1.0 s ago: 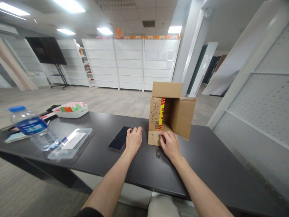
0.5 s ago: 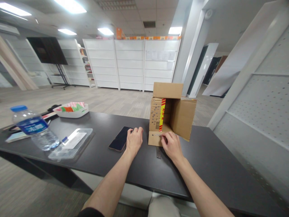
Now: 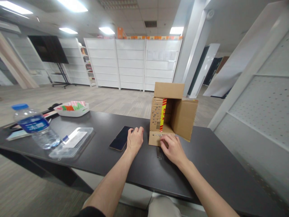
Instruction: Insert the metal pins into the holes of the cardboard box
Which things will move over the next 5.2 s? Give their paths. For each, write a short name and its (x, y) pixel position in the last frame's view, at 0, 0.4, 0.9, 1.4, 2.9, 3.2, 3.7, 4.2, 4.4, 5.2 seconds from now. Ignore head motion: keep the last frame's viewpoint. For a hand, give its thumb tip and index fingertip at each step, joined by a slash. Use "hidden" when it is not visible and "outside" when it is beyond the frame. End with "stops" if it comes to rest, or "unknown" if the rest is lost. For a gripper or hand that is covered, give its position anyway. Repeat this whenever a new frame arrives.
thin metal pin: (161, 154) hidden hidden hidden hidden hidden hidden (159, 150) (164, 140) (162, 134)
right hand: (162, 142)/(160, 142) (160, 155)/(158, 147) (159, 157)/(156, 149) (159, 157)/(156, 149) (153, 158)/(156, 153) (154, 157)/(156, 154) (154, 153)/(156, 153) (161, 146)/(160, 148) (168, 139)/(165, 141) (166, 133)/(163, 134)

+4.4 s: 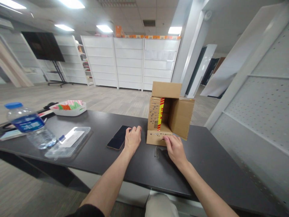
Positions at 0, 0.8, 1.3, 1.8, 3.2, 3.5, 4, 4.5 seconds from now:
thin metal pin: (161, 139) (160, 133) (158, 134) (158, 134) hidden hidden hidden hidden
thin metal pin: (158, 153) (158, 153) (158, 153) (158, 153) hidden hidden (156, 150) (161, 139)
right hand: (165, 138)/(162, 140) (163, 131)/(161, 133) (160, 133)/(160, 135) (160, 134)/(160, 135) (155, 156)/(154, 150) (156, 155)/(154, 152) (156, 151)/(155, 151) (164, 141)/(160, 140)

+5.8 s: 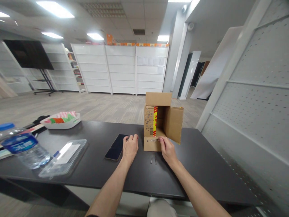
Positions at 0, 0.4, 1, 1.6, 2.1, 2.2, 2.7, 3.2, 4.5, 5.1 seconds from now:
right hand: (162, 140)/(158, 140) (159, 141)/(156, 141) (158, 142)/(156, 141) (158, 141)/(156, 141) (157, 141)/(155, 141) (157, 141)/(155, 141) (158, 141)/(155, 142) (157, 141)/(155, 142) (151, 163)/(150, 158) (155, 149)/(154, 142)

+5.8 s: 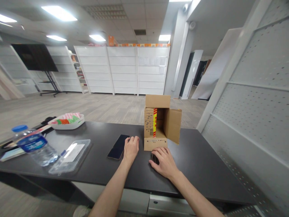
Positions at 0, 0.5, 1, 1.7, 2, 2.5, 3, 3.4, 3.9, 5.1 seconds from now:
thin metal pin: hidden hidden hidden (151, 156) (157, 144) (159, 140) (157, 139) (156, 140) (156, 141) hidden
right hand: (151, 160)/(151, 155) (151, 161)/(151, 157) (151, 161)/(151, 157) (152, 156)/(151, 157) (160, 145)/(156, 145) (163, 141)/(159, 140) (161, 141)/(158, 140) (159, 141)/(157, 141) (159, 142)/(157, 142) (160, 159)/(154, 153)

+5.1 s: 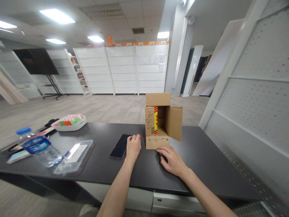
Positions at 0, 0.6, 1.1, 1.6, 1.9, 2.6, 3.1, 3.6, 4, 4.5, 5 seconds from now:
right hand: (162, 157)/(156, 152) (161, 162)/(155, 154) (159, 162)/(154, 155) (158, 162)/(155, 155) (158, 161)/(155, 155) (157, 158)/(155, 155) (159, 156)/(156, 154) stops

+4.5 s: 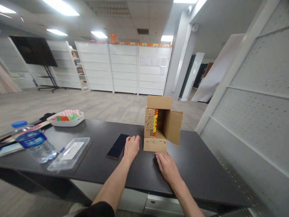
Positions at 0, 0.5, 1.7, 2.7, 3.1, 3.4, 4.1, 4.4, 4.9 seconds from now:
thin metal pin: (156, 156) (156, 155) (157, 156) (163, 145) (164, 142) (162, 141) (161, 141) stops
right hand: (158, 156)/(155, 157) (158, 157)/(156, 157) (159, 157)/(156, 156) (165, 147)/(163, 146) (166, 144)/(163, 142) (165, 144)/(162, 142) (163, 143)/(161, 141) stops

